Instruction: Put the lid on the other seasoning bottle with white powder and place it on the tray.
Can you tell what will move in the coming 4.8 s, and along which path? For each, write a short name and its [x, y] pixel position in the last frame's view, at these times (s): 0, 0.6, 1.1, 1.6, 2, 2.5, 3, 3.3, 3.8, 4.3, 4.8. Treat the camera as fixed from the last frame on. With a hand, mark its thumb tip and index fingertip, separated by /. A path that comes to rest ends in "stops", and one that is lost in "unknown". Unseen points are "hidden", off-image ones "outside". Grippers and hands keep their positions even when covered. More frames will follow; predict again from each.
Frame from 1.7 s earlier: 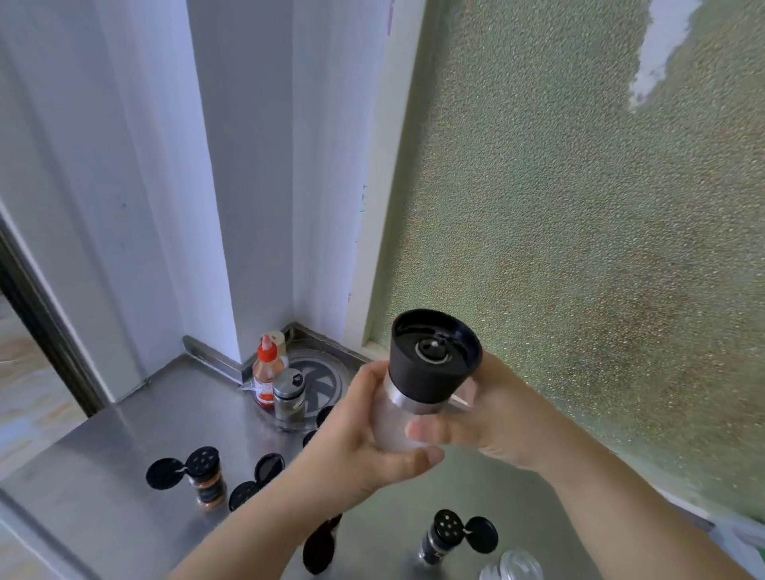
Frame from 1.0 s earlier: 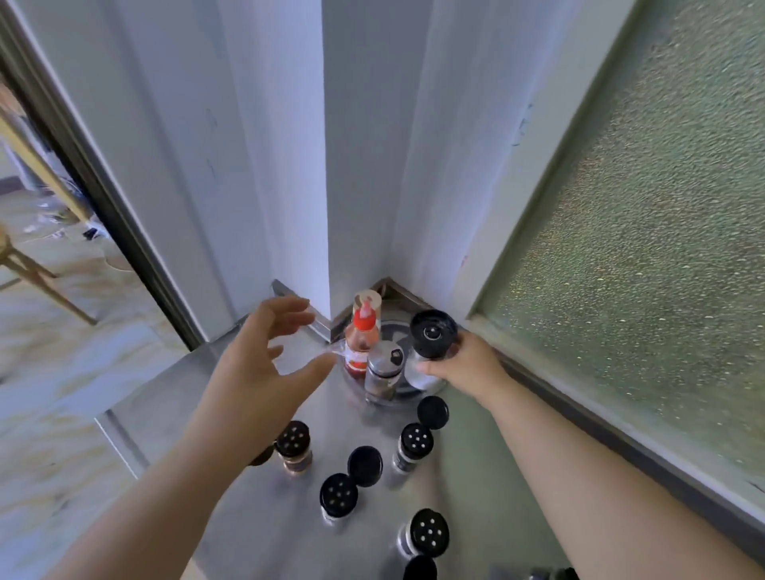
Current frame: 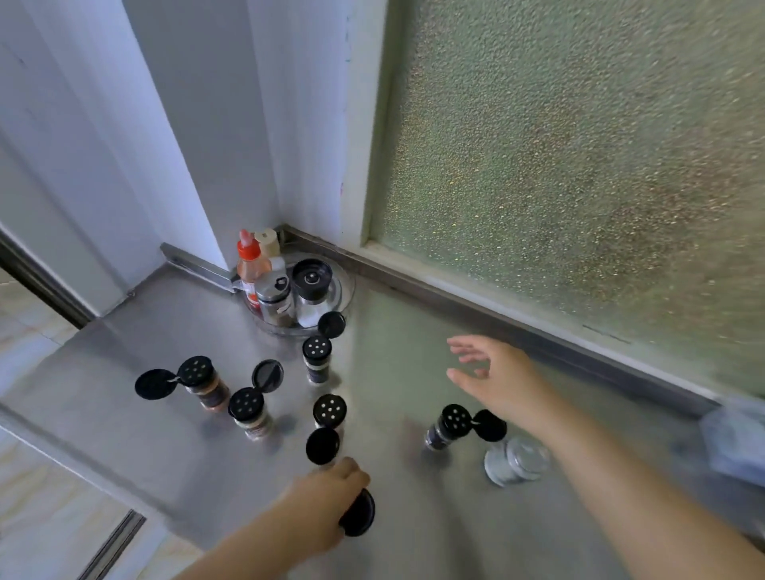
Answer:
clear glass jar of white powder: [515, 460] [528, 470] [543, 492] [520, 473] [538, 475] [673, 423] [583, 378] [580, 400] [637, 421] [653, 419] [616, 411]
round steel lid with black rim: [356, 512] [463, 476] [564, 486] [528, 452] [552, 454] outside [700, 364] [696, 392] outside outside [719, 415]
left hand: [337, 523]/[365, 479] [480, 510]/[474, 447] [574, 513]/[572, 459] [483, 464]/[493, 415] [484, 469]/[515, 447] [682, 474]/[679, 389] [640, 453]/[595, 335] [627, 477]/[601, 373] [672, 498]/[672, 398] [712, 514]/[671, 365] [660, 487]/[625, 360]
right hand: [444, 373]/[441, 341] [537, 485]/[533, 424] [552, 494]/[556, 464] [524, 475]/[527, 445] [540, 480]/[542, 441] [720, 490]/[698, 336] [689, 365]/[656, 287] [687, 388]/[640, 338] [761, 408]/[709, 347] outside/[750, 400] [694, 345]/[668, 397]

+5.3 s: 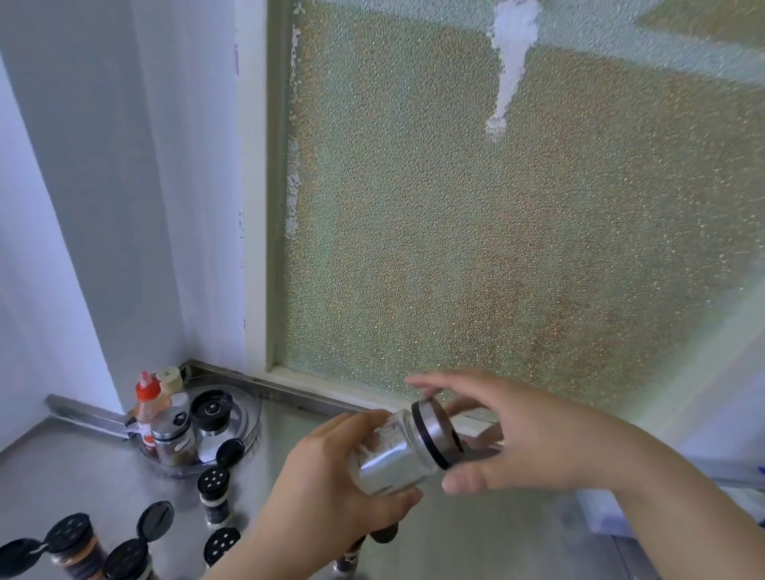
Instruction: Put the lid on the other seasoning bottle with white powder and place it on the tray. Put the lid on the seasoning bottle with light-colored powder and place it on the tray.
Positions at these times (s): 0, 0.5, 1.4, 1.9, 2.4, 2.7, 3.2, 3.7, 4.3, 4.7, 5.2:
clear glass jar of white powder: [390, 454] [391, 453] [393, 435] [399, 392] [369, 394] [310, 423] [250, 398] [238, 420] [160, 434] stops
round steel lid with black rim: [438, 433] [439, 429] [438, 412] [432, 359] [397, 363] [315, 399] [252, 377] [238, 398] [153, 413] stops
left hand: [421, 504]/[404, 417] [427, 503]/[406, 420] [435, 487]/[409, 407] [438, 433]/[426, 392] [409, 432]/[389, 381] [337, 460]/[323, 405] [152, 420]/[156, 390] [112, 418]/[115, 394] [106, 411]/[110, 392] [98, 424]/[102, 408] [148, 431]/[155, 415]
right hand: [425, 475]/[400, 395] [433, 411]/[404, 368] [403, 419]/[417, 401] [403, 377]/[407, 350] [365, 382]/[378, 355] [289, 442]/[299, 386] [240, 403]/[246, 380] [237, 419]/[238, 379] [258, 445]/[228, 437] [261, 457]/[225, 452] [213, 470]/[253, 439]

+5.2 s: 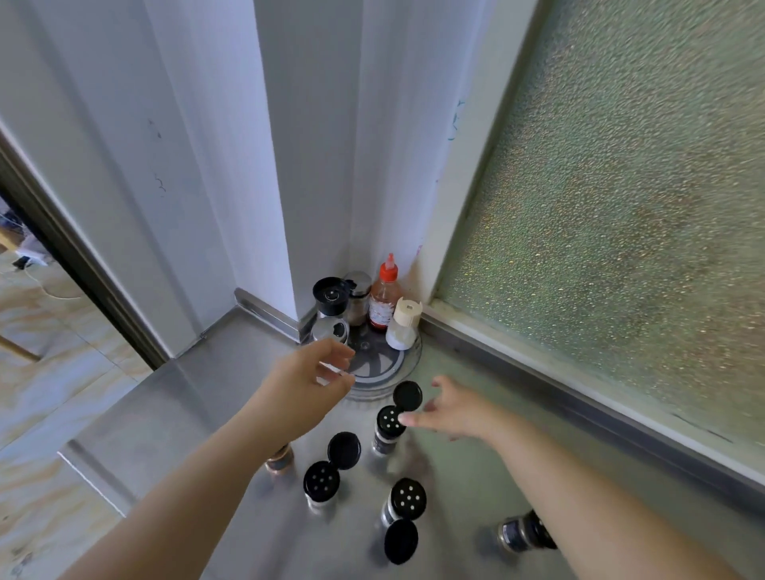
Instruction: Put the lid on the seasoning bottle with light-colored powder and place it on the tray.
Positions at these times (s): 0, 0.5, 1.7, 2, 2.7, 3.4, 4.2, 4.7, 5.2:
black flip-cap bottle of light powder: [387, 429] [391, 431] outside outside outside outside outside outside outside
left hand: [353, 372]/[360, 355] [345, 399]/[354, 382] outside outside outside outside outside outside outside
right hand: [398, 414]/[425, 383] [382, 458]/[386, 436] outside outside outside outside outside unknown

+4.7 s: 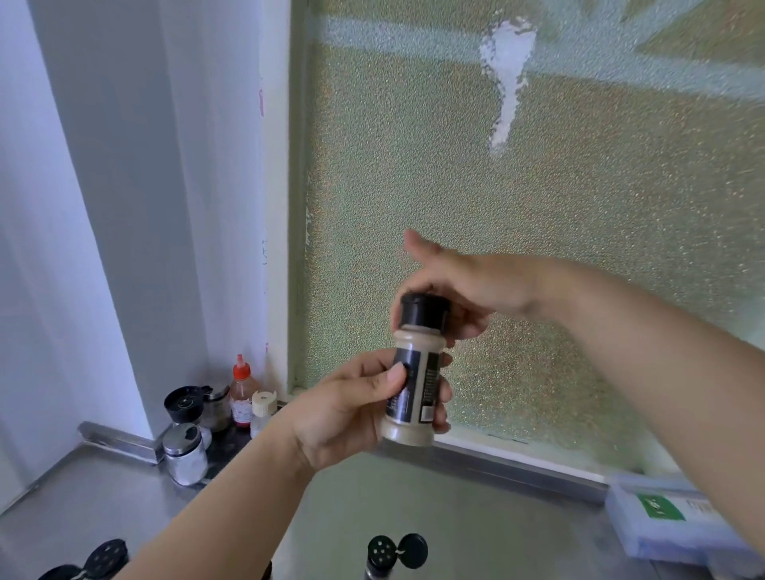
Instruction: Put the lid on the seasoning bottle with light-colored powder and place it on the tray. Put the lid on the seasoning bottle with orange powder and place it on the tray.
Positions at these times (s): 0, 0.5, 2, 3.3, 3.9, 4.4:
black flip-cap bottle of light powder: [416, 371] [423, 370] [220, 432] [220, 424] stops
black flip-cap bottle of orange powder: hidden hidden [77, 530] [80, 564] [260, 381] [518, 405]
left hand: [423, 377]/[456, 366] [437, 381]/[446, 368] [23, 479]/[26, 450] outside/[73, 550] [297, 414]/[297, 376] [502, 403]/[526, 390]
right hand: [407, 246]/[402, 336] [390, 330]/[416, 329] [216, 423]/[214, 403] outside/[107, 550] [252, 391]/[280, 394] [529, 395]/[485, 344]

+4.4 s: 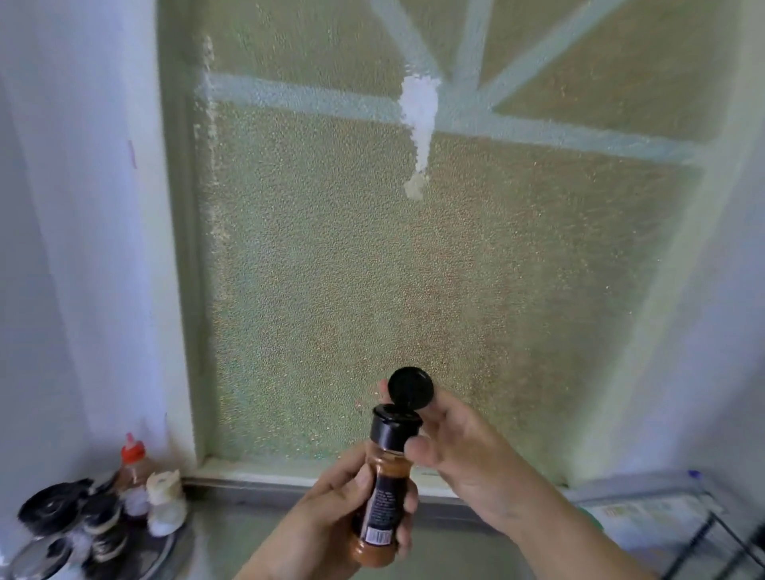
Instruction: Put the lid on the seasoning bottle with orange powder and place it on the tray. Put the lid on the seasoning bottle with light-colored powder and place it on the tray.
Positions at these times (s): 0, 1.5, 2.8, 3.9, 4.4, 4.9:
black flip-cap bottle of orange powder: [385, 486] [322, 488] [94, 540] [97, 551] stops
black flip-cap bottle of light powder: outside outside outside outside [247, 492] [401, 485]
left hand: [389, 470]/[418, 446] [342, 494]/[353, 467] outside outside [260, 492]/[272, 478] [427, 513]/[422, 480]
right hand: [403, 466]/[377, 401] [297, 445]/[341, 445] [88, 543]/[83, 509] outside [233, 490]/[233, 419] [424, 479]/[377, 429]

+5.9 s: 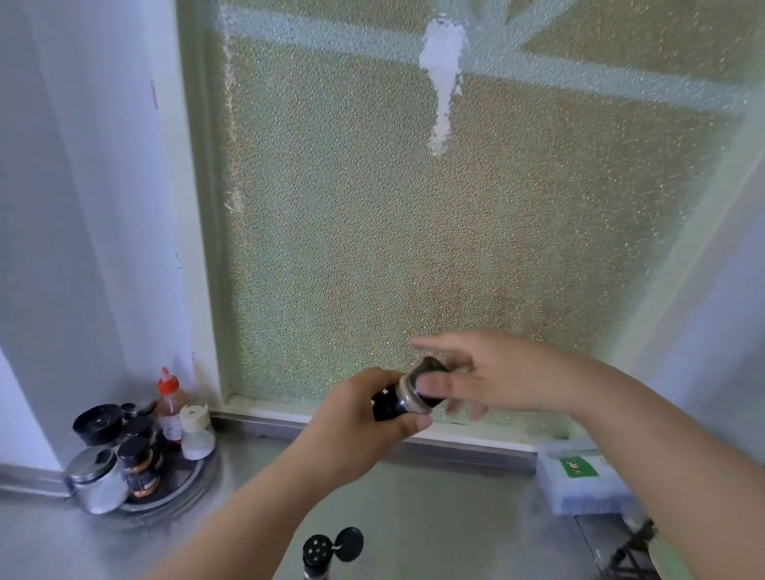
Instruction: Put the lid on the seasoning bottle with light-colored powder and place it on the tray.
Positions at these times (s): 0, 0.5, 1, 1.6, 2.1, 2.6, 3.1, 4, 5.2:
black flip-cap bottle of light powder: [404, 393] [349, 382] [267, 407] [146, 466] [118, 487] [124, 490] stops
black flip-cap bottle of light powder: outside outside outside outside outside outside [279, 447] [411, 421] [333, 422]
left hand: [428, 418]/[421, 397] [380, 404]/[374, 392] [293, 435]/[287, 410] [42, 522]/[40, 499] [27, 546]/[30, 524] outside [274, 476]/[280, 443] [431, 441]/[435, 414] [342, 423]/[348, 425]
right hand: [409, 385]/[394, 351] [353, 375]/[350, 357] [260, 420]/[255, 387] [139, 467]/[143, 444] [108, 496]/[122, 458] [196, 530]/[189, 489] [246, 486]/[261, 429] [398, 362]/[433, 388] [351, 409]/[321, 378]

